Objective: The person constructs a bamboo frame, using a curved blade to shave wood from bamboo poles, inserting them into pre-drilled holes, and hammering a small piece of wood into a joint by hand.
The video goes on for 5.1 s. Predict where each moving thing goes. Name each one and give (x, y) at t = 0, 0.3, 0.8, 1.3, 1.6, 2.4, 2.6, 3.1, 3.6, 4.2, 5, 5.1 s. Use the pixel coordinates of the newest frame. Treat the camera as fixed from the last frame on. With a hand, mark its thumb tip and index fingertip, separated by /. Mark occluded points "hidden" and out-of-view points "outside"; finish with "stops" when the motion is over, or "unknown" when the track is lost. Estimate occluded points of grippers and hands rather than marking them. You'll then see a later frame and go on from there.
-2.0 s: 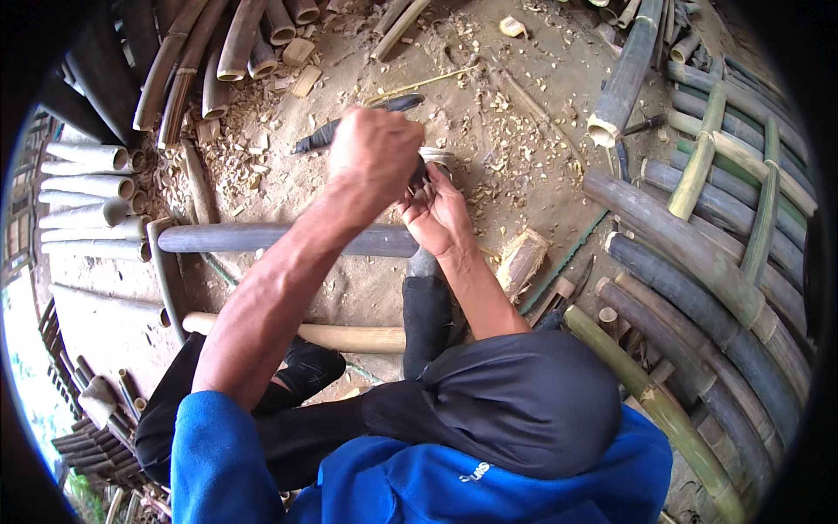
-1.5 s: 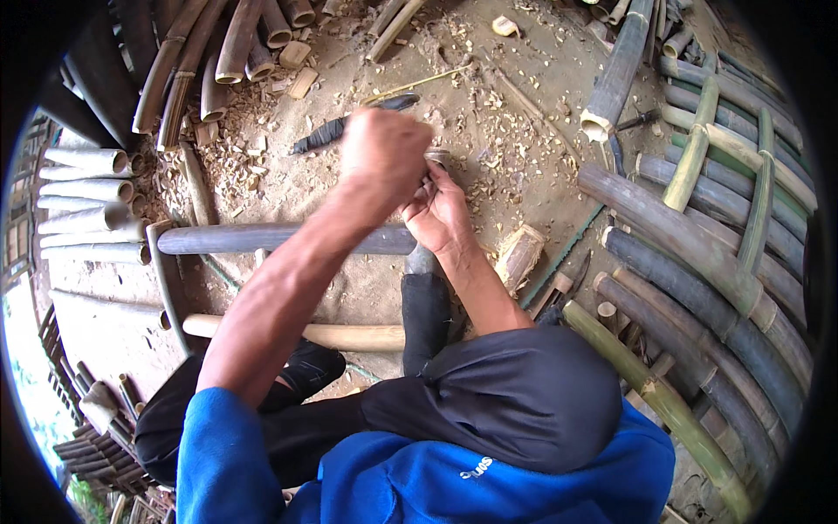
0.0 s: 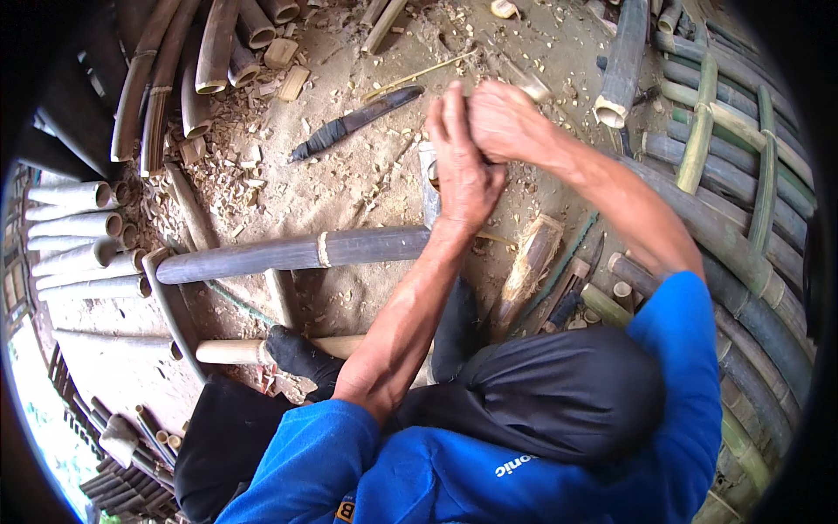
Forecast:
curved blade knife with wrapped wooden handle: (495, 121) (522, 177) (518, 186) (501, 235) (507, 200) (472, 252) (460, 233) (393, 176) (455, 252) (435, 185) (498, 126) (491, 122)
left hand: (497, 148)/(453, 86) (526, 184)/(524, 115) (528, 194)/(526, 124) (504, 255)/(532, 206) (522, 210)/(520, 137) (458, 257)/(514, 217) (460, 250)/(453, 165) (350, 189)/(350, 174) (459, 294)/(433, 279) (396, 179)/(389, 179) (492, 140)/(471, 85) (490, 138)/(456, 84)
right hand: (479, 123)/(485, 119) (517, 178)/(514, 158) (518, 188)/(511, 170) (491, 221)/(488, 199) (515, 208)/(493, 187) (454, 231)/(460, 206) (466, 202)/(447, 206) (420, 179)/(394, 186) (453, 217)/(456, 239) (436, 167)/(415, 174) (459, 127)/(459, 120) (458, 128)/(460, 123)

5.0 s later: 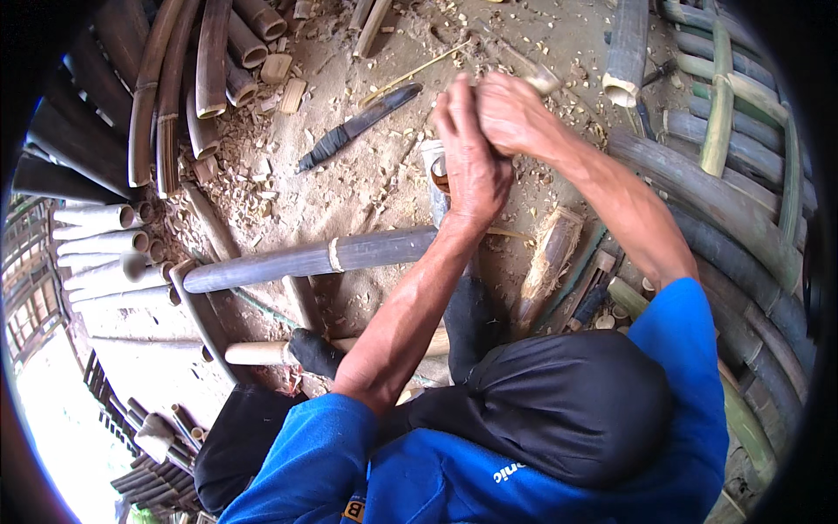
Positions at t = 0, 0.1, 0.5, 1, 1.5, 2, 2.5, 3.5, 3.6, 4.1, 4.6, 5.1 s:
curved blade knife with wrapped wooden handle: (495, 118) (489, 114) (521, 213) (496, 239) (542, 146) stops
metal chisel: (657, 73) (657, 73) (657, 73) (657, 73) (657, 73) (657, 73) (657, 73) (661, 74) (673, 64) (568, 205) (533, 222) (534, 194)
frayed wooden club mallet: (547, 262) (547, 262) (547, 262) (547, 262) (547, 262) (547, 262) (547, 262) (547, 262) (547, 262) (545, 264) (575, 275) (654, 267)
left hand: (496, 132)/(461, 77) (494, 131)/(446, 79) (529, 223)/(541, 160) (487, 156)/(481, 101) (445, 138)/(439, 128) (454, 144)/(441, 138) (449, 163)/(437, 154) (453, 157)/(435, 152) (449, 153)/(426, 138) (553, 178)/(553, 162) (548, 223)/(534, 210) (541, 188)/(531, 179)
right hand: (464, 122)/(463, 115) (463, 123)/(465, 117) (512, 207)/(507, 197) (473, 210)/(479, 226) (502, 173)/(511, 160) (651, 109)/(645, 109) (630, 90)/(638, 95) (649, 77)/(648, 78) (654, 72)/(654, 72) (542, 278)/(567, 267) (548, 317)/(567, 291) (624, 297)/(659, 277)

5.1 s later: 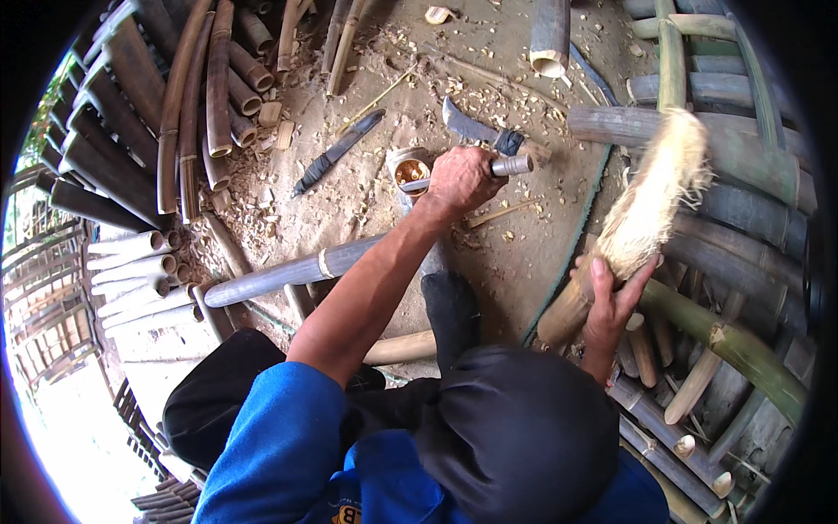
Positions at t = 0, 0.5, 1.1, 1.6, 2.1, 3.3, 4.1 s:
metal chisel: (471, 174) (452, 187) (458, 130) (439, 138) (349, 170) (379, 164) (378, 189)
frayed wooden club mallet: (631, 225) (514, 175) (617, 165) (500, 123) (521, 106) (308, 107) (339, 146)
left hand: (502, 178)/(492, 172) (490, 191)/(490, 172) (498, 130)/(498, 131) (485, 133)/(495, 130) (341, 138)/(354, 146) (376, 134)/(375, 124) (383, 176)/(392, 172)
right hand: (600, 262)/(643, 238) (511, 230)/(553, 168) (589, 186)/(635, 149) (499, 165)/(525, 77) (529, 148)/(530, 81) (312, 181)/(224, 159) (385, 184)/(286, 137)

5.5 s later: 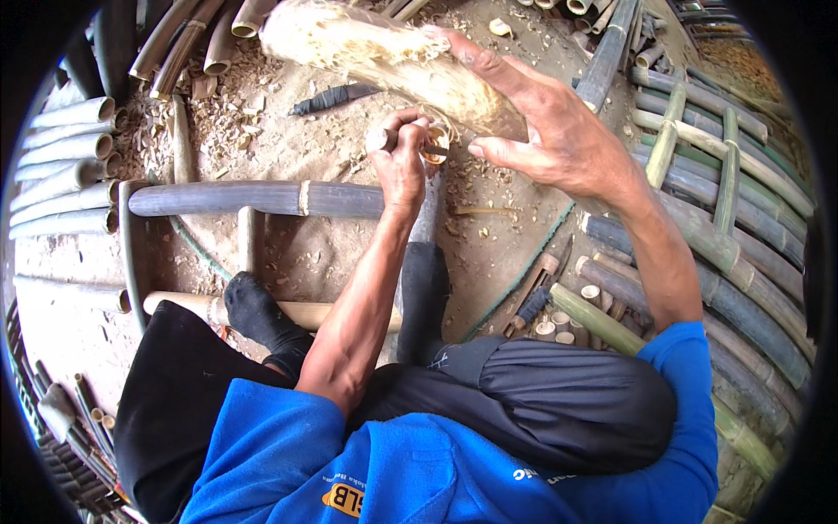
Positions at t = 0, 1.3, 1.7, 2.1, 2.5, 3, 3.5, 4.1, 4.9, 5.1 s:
metal chisel: (403, 144) (417, 139) (432, 142) (403, 138) (395, 136) (415, 127) (416, 124) (479, 151) (467, 142) (477, 158)
frayed wooden club mallet: (426, 72) (365, 80) (440, 97) (489, 73) (481, 80) (393, 64) (501, 61) (513, 113) (516, 44) (562, 98)
left hand: (416, 121)/(425, 118) (439, 104)/(424, 92) (456, 111)/(458, 112) (423, 112)/(433, 111) (407, 115)/(423, 115) (436, 111)/(436, 107) (435, 87)/(440, 108) (520, 137)/(513, 133) (498, 145)/(497, 138) (518, 174)/(509, 162)
right hand: (488, 141)/(452, 40) (462, 136)/(386, 62) (496, 143)/(450, 58) (513, 131)/(501, 20) (491, 122)/outside (464, 98)/(397, 22) (511, 131)/(516, 18) (536, 185)/(554, 102) (522, 175)/(565, 90) (542, 193)/(580, 120)

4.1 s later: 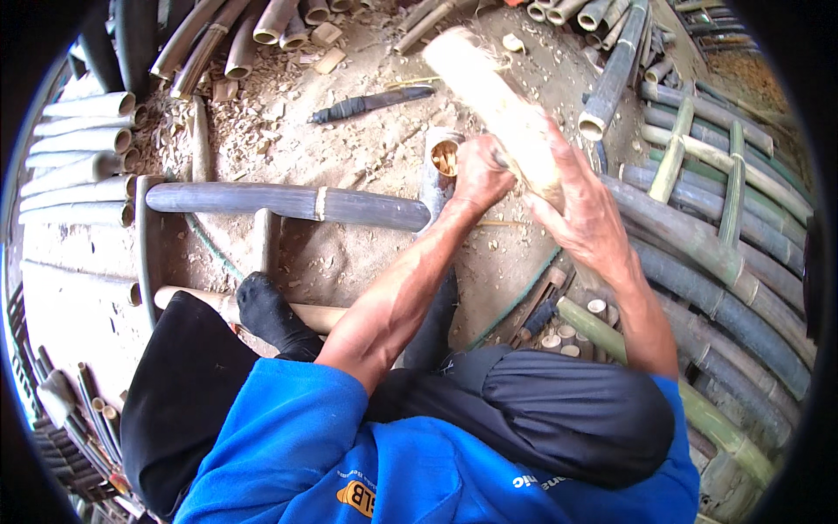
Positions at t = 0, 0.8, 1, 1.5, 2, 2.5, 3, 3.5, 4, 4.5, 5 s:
metal chisel: (484, 164) (473, 151) (486, 168) (481, 196) (483, 171) (490, 123) (353, 51) (271, 127) stops
frayed wooden club mallet: (513, 128) (529, 92) (546, 135) (584, 263) (568, 205) (592, 190) (519, 225) (474, 252) stops
long dark bamboo pole with shaved end: (628, 45) (628, 45) (628, 45) (628, 45) (628, 45) (628, 45) (628, 45) (668, 26) (649, 6) (634, 42) (591, 60)
left hand: (525, 150)/(518, 146) (503, 158)/(502, 151) (522, 187)/(514, 175) (514, 226)/(498, 213) (516, 192)/(508, 179) (525, 137)/(509, 139) (368, 55)/(359, 58) (345, 86)/(334, 65) (465, 134)/(472, 162) (436, 253)/(444, 253) (402, 318)/(379, 280)
right hand: (539, 197)/(556, 116) (525, 188)/(566, 105) (544, 205)/(582, 134) (553, 289)/(588, 266) (534, 241)/(582, 207) (560, 218)/(607, 194) (491, 266)/(531, 241) (601, 134)/(616, 134) (544, 124)/(552, 134) (573, 101)/(558, 107) (576, 100)/(537, 108)

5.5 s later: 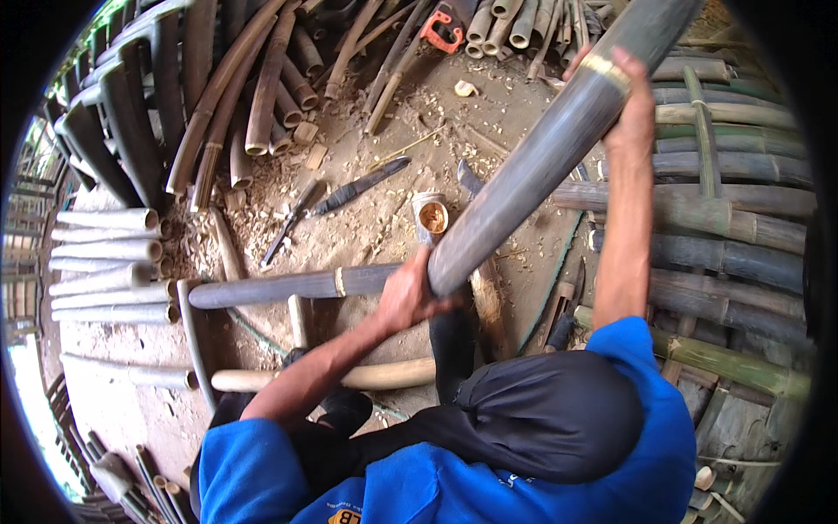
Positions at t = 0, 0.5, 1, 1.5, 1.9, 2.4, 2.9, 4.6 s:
long dark bamboo pole with shaved end: (605, 72) (596, 75) (557, 74) (569, 76) (567, 41) (422, 69) (371, 69) (352, 131)
left hand: (456, 303)/(432, 253) (465, 212)/(475, 171) (482, 207)/(487, 129) (550, 178)/(543, 111) (456, 229)/(433, 183) (396, 355)/(360, 307) (322, 285)/(288, 240) (470, 195)/(461, 136)
right hand: (616, 53)/(588, 50) (631, 62)/(632, 25) (582, 65)/(592, 23) (585, 70)/(603, 12) (596, 8)/(563, 3) (427, 43)/(414, 57) (410, 78)/(402, 81) (471, 183)/(469, 170)

